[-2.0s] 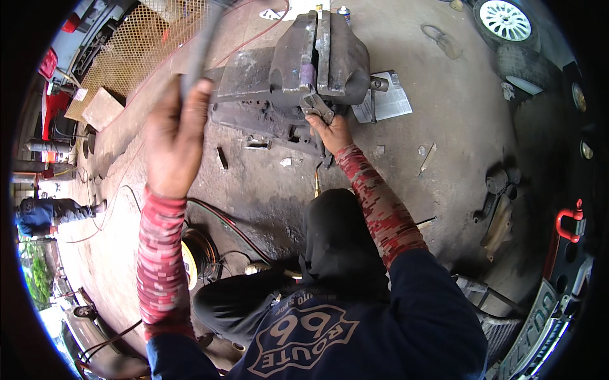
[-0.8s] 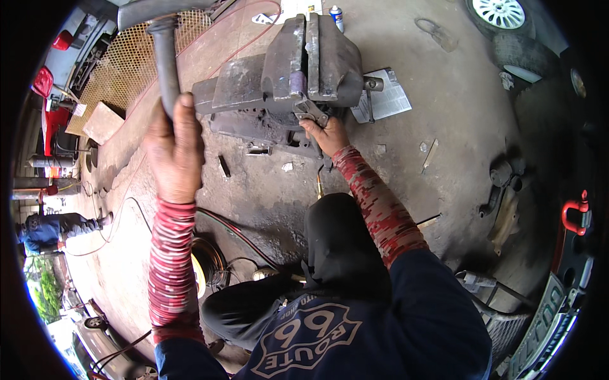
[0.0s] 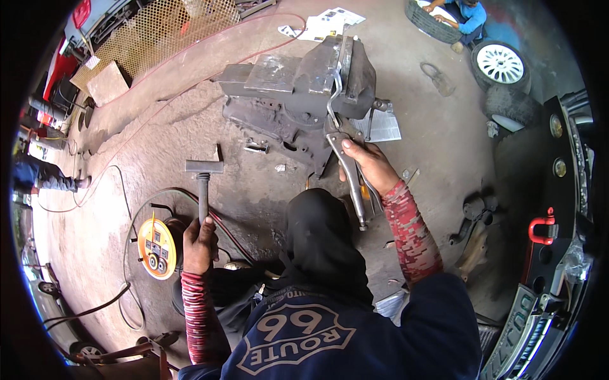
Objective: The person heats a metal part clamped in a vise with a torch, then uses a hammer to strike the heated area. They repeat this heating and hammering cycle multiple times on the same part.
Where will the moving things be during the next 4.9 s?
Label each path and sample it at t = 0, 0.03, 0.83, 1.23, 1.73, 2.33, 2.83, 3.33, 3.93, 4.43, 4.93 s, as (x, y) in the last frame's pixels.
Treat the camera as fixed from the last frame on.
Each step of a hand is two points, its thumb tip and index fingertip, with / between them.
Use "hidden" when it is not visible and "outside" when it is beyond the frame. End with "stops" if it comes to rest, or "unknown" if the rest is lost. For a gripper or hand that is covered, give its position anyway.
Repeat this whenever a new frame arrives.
metal-handled hammer: (204, 195) (203, 199) (203, 202) (220, 186) (212, 132) (286, 86) (292, 81) (311, 44) (288, 26) (246, 94) (229, 125)
locking pliers: (345, 160) (347, 160) (386, 135) (407, 125) (405, 111) (404, 110) (401, 110) (398, 107) (396, 113) (385, 125) (370, 127)
bent metal strip: (337, 90) (337, 91) (348, 92) (365, 92) (363, 89) (363, 89) (357, 89) (353, 88) (350, 91) (341, 94) (331, 100)
left hand: (209, 213)/(212, 228) (208, 219)/(212, 233) (210, 229)/(213, 240) (225, 214)/(227, 227) (217, 154)/(233, 155) (293, 115)/(289, 122) (282, 111)/(269, 115) (302, 77)/(287, 89) (291, 56)/(283, 72) (241, 128)/(239, 149) (226, 154)/(224, 173)
right hand: (345, 142)/(337, 152) (347, 143)/(338, 152) (379, 133)/(381, 135) (396, 125)/(406, 128) (397, 120)/(407, 118) (397, 120)/(408, 117) (396, 118)/(413, 118) (396, 116)/(410, 115) (395, 123)/(409, 123) (383, 134)/(391, 133) (371, 141)/(377, 131)

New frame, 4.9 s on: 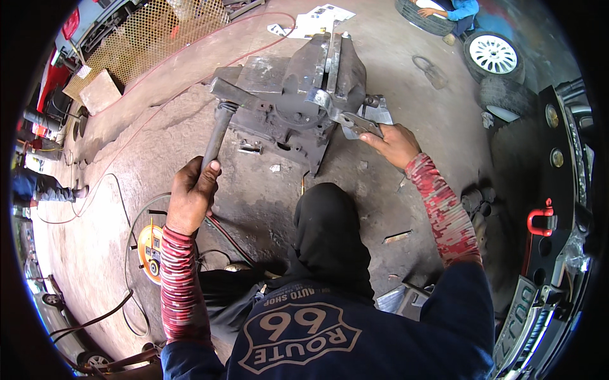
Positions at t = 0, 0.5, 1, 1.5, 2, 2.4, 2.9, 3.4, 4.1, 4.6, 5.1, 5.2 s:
metal-handled hammer: (219, 130) (231, 128) (240, 139) (241, 142) (234, 148) (253, 116) (305, 81) (302, 91) (202, 165) (209, 146) (244, 98) (261, 84)
locking pliers: (363, 124) (354, 134) (385, 123) (390, 122) (384, 106) (382, 109) (384, 111) (384, 112) (349, 143) (340, 141) (320, 122) (318, 120)
bent metal strip: (322, 99) (322, 97) (353, 92) (351, 99) (341, 86) (340, 89) (341, 91) (344, 93) (331, 76) (326, 99) (319, 87) (317, 87)
left hand: (218, 160)/(217, 179) (226, 164)/(220, 183) (234, 175)/(229, 192) (237, 179)/(232, 193) (232, 182)/(229, 197) (247, 159)/(249, 167) (291, 106)/(278, 98) (293, 111)/(272, 111) (206, 192)/(216, 206) (211, 181)/(220, 192) (241, 141)/(245, 150) (254, 126)/(251, 134)
right hand: (363, 138)/(370, 128) (355, 143)/(359, 139) (384, 133)/(394, 135) (391, 135)/(402, 130) (385, 117)/(396, 115) (382, 120)/(393, 117) (382, 121)/(400, 123) (383, 123)/(398, 122) (354, 127)/(345, 151) (337, 140)/(334, 148) (318, 122)/(311, 128) (314, 120)/(308, 124)

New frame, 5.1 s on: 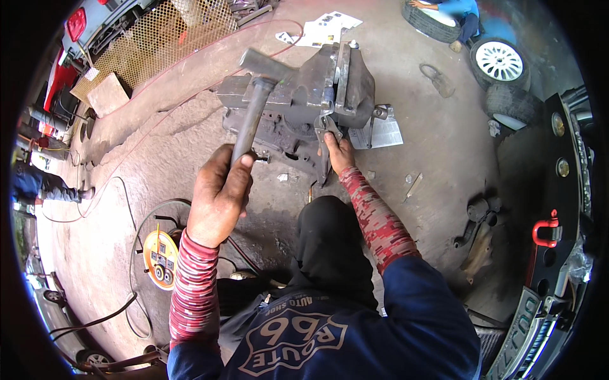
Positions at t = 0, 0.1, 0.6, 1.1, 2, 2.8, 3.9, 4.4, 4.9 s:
metal-handled hammer: (253, 112) (270, 98) (282, 44) (263, 47) (251, 99) (196, 226) (232, 56) (202, 98) (269, 241)
locking pliers: (328, 133) (327, 131) (323, 125) (320, 127) (326, 137) (319, 139) (265, 150) (265, 154) (281, 188)
bent metal strip: (327, 98) (326, 98) (322, 92) (319, 93) (325, 92) (287, 91) (271, 107) (275, 107) (252, 133)
left hand: (250, 156)/(254, 164) (263, 141)/(260, 148) (270, 83)/(264, 95) (262, 94)/(253, 105) (247, 125)/(235, 140) (203, 249)/(212, 253) (224, 93)/(220, 83) (208, 130)/(213, 134) (276, 249)/(277, 255)
right hand: (326, 133)/(319, 139) (322, 131)/(316, 135) (317, 127)/(313, 129) (314, 128)/(310, 131) (323, 138)/(317, 143) (312, 140)/(320, 151) (245, 147)/(245, 164) (255, 151)/(254, 152) (264, 177)/(266, 183)

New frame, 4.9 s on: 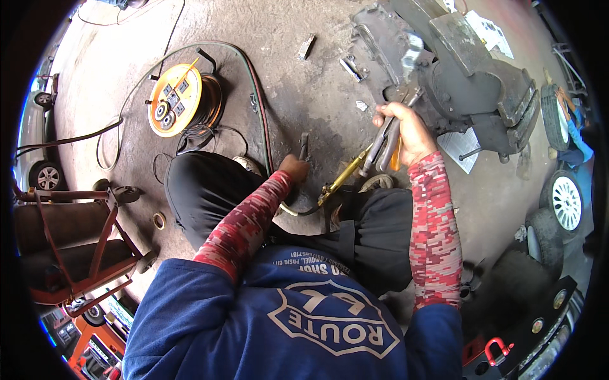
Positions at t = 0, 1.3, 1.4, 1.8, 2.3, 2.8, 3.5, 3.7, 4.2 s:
metal-handled hammer: (304, 152) (317, 105) (289, 96) (231, 93) (223, 87) (127, 95) (142, 77) (154, 64) (144, 92)
locking pliers: (390, 128) (347, 116) (326, 111) (253, 81) (245, 78) (135, 66) (149, 55) (161, 44) (150, 68)
bent metal strip: (412, 55) (363, 61) (352, 60) (255, 42) (234, 29) (106, 25) (128, 19) (142, 6) (126, 33)
brass gas torch: (346, 172) (346, 172) (346, 172) (347, 173) (354, 149) (192, 84) (166, 106) stops
left hand: (305, 166)/(300, 171) (336, 121)/(339, 125) (314, 115)/(316, 115) (248, 93)/(257, 98) (236, 98)/(239, 98) (144, 102)/(141, 95) (153, 88)/(151, 82) (166, 77)/(161, 73) (156, 101)/(154, 98)
right hand: (384, 103)/(376, 108) (345, 91)/(330, 101) (338, 95)/(330, 109) (353, 161)/(355, 166) (344, 152)/(353, 152) (179, 84)/(192, 67) (170, 97)/(164, 90) (168, 104)/(163, 99) (172, 127)/(171, 117)

